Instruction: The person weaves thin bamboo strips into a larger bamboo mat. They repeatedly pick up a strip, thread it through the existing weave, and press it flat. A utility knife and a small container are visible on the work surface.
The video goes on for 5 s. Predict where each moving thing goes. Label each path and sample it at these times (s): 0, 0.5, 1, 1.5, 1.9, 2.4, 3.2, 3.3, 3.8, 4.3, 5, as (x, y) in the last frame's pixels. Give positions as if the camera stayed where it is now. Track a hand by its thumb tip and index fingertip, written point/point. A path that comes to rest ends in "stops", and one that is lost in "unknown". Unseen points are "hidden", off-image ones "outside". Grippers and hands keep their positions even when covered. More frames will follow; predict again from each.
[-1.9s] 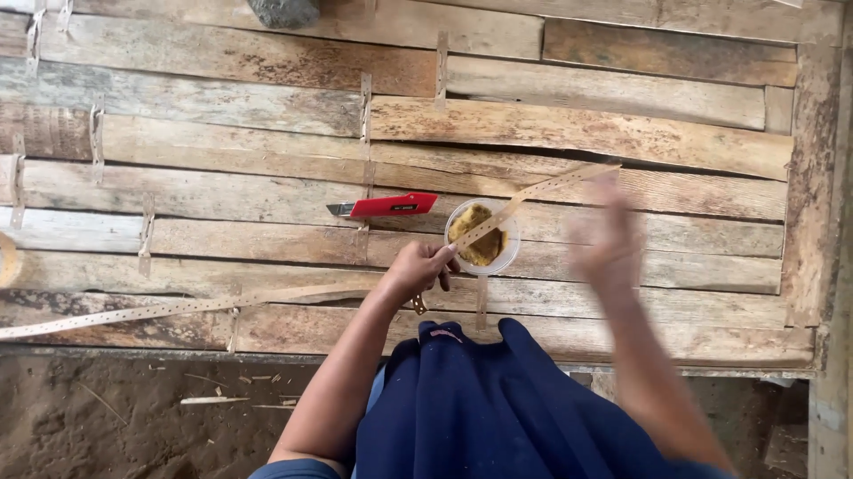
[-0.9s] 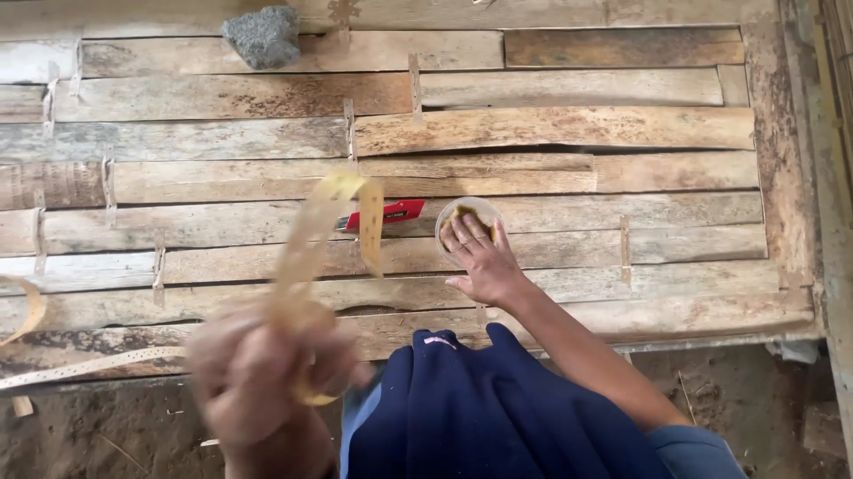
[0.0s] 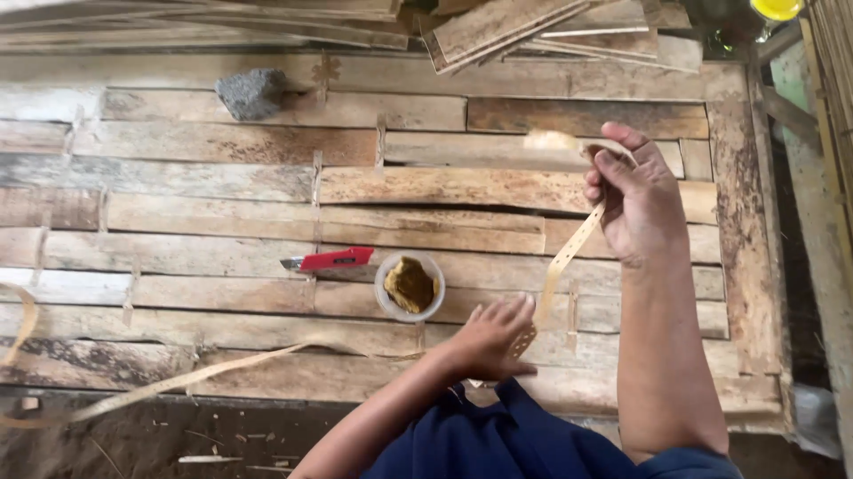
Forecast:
perforated brown paper tape: (562, 259) (485, 206) (469, 163) (467, 171) (466, 169) (464, 173) (464, 183) (464, 185) (466, 182) (481, 201) (491, 204)
left hand: (534, 376)/(535, 304) (471, 133)/(474, 133) (469, 91)/(467, 90) (470, 85)/(469, 81) (475, 97)/(477, 88) (473, 108)/(476, 83) (472, 120)/(478, 100) (471, 129)/(478, 99) (472, 137)/(478, 95) (473, 135)/(465, 74) (471, 141)/(465, 74)
right hand: (597, 155)/(610, 130) (478, 175)/(488, 159) (461, 128)/(465, 131) (465, 126)/(464, 135) (463, 125)/(463, 136) (457, 127)/(462, 139) (459, 139)/(462, 150) (457, 138)/(461, 150) (454, 138)/(455, 150) (468, 107)/(513, 91) (466, 101)/(504, 90)

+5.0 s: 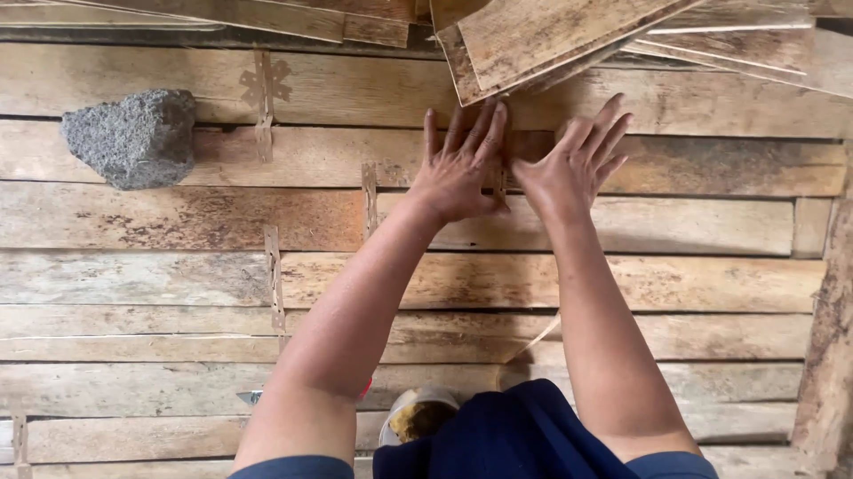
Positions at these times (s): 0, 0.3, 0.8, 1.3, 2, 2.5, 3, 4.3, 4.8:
perforated brown paper tape: (540, 335) (560, 334) (643, 440) outside outside outside outside outside outside
left hand: (507, 219)/(504, 109) (531, 217)/(524, 125) (714, 465)/(677, 290) outside (398, 469)/(391, 471) outside outside outside outside
right hand: (501, 148)/(564, 136) (516, 212)/(555, 180) (769, 396)/(801, 344) outside outside/(491, 465) outside outside (405, 477)/(412, 442) outside

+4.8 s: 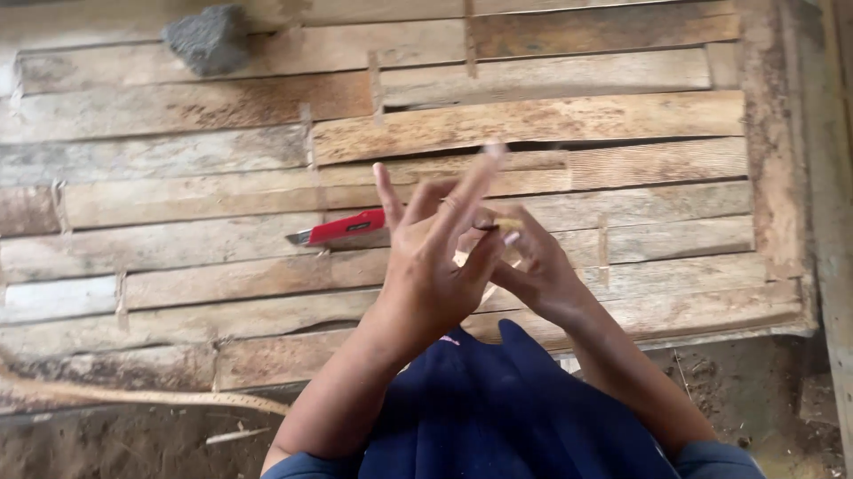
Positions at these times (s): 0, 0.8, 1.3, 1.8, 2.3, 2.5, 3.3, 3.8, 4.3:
perforated brown paper tape: (504, 229) (604, 187) (584, 189) (582, 190) (580, 188) (581, 187) (584, 208) (586, 220) (580, 211)
left hand: (499, 231)/(492, 156) (591, 137)/(587, 128) (580, 133)/(574, 125) (579, 132)/(574, 123) (560, 122)/(556, 93) (570, 136)/(578, 133) (580, 172)/(584, 135) (581, 196)/(584, 133) (581, 207)/(584, 134)
right hand: (478, 263)/(481, 226) (606, 199)/(595, 210) (580, 188)/(572, 200) (576, 187)/(568, 198) (577, 186)/(570, 198) (578, 184)/(569, 197) (575, 183)/(568, 198) (576, 197)/(570, 216) (575, 203)/(571, 215)

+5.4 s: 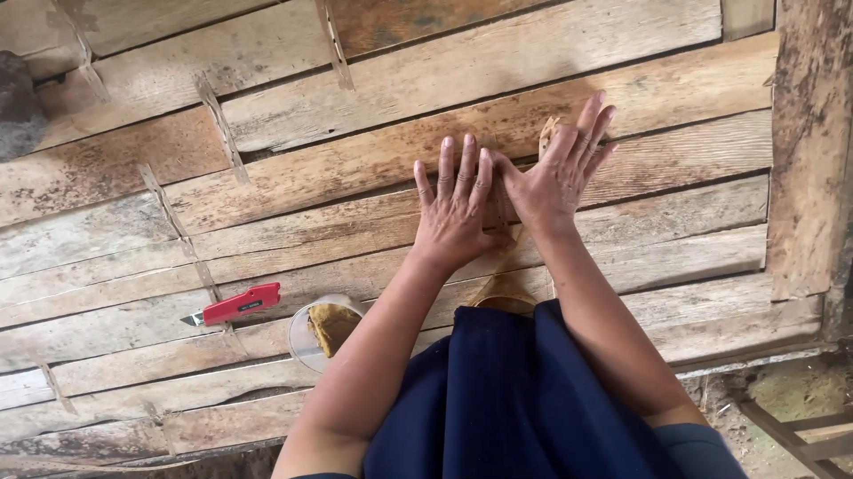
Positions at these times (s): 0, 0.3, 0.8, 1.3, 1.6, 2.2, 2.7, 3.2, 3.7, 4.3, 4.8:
perforated brown paper tape: (517, 246) (518, 245) (504, 270) (538, 296) (548, 359) outside (503, 414) outside (405, 449) (374, 375) (415, 376)
left hand: (508, 248)/(485, 151) (511, 246)/(487, 153) (500, 257)/(493, 155) (482, 233)/(496, 165) (576, 340)/(589, 270) (471, 465)/(490, 367) (443, 425)/(462, 373) outside/(471, 421) (404, 452)/(396, 435) (269, 380)/(261, 370) (296, 354)/(285, 354)
right hand: (475, 158)/(553, 124) (477, 142)/(570, 89) (489, 243)/(541, 198) (592, 277)/(603, 233) (562, 312)/(633, 294) outside (624, 398)/(656, 380) outside (431, 408)/(435, 358) (478, 377)/(495, 359) (323, 341)/(272, 294)

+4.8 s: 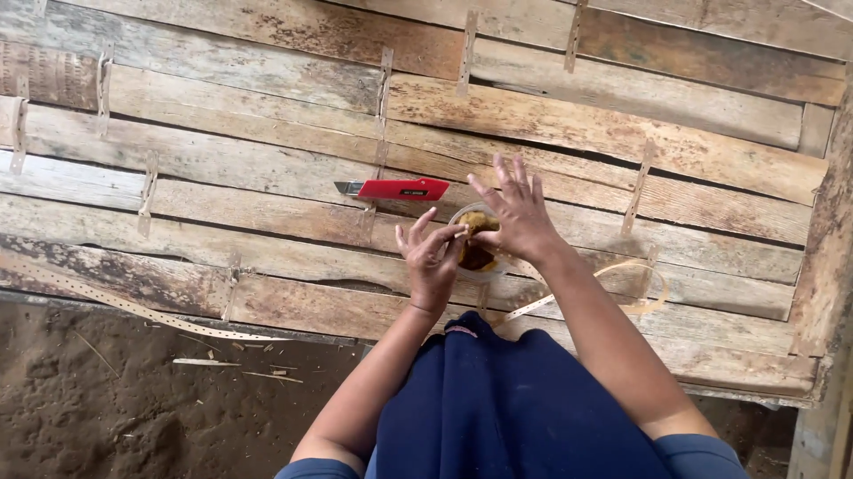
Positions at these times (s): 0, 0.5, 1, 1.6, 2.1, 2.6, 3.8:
perforated brown paper tape: (586, 277) (482, 244) (545, 251) outside outside (846, 163) (817, 182)
left hand: (467, 236)/(465, 229) (404, 148)/(400, 144) (592, 183)/(598, 121) outside outside (838, 94)/(835, 86) (826, 118)/(835, 92)
right hand: (480, 241)/(472, 178) (473, 243)/(478, 172) (536, 239)/(535, 172) outside outside outside/(852, 174) (820, 165)/(814, 172)

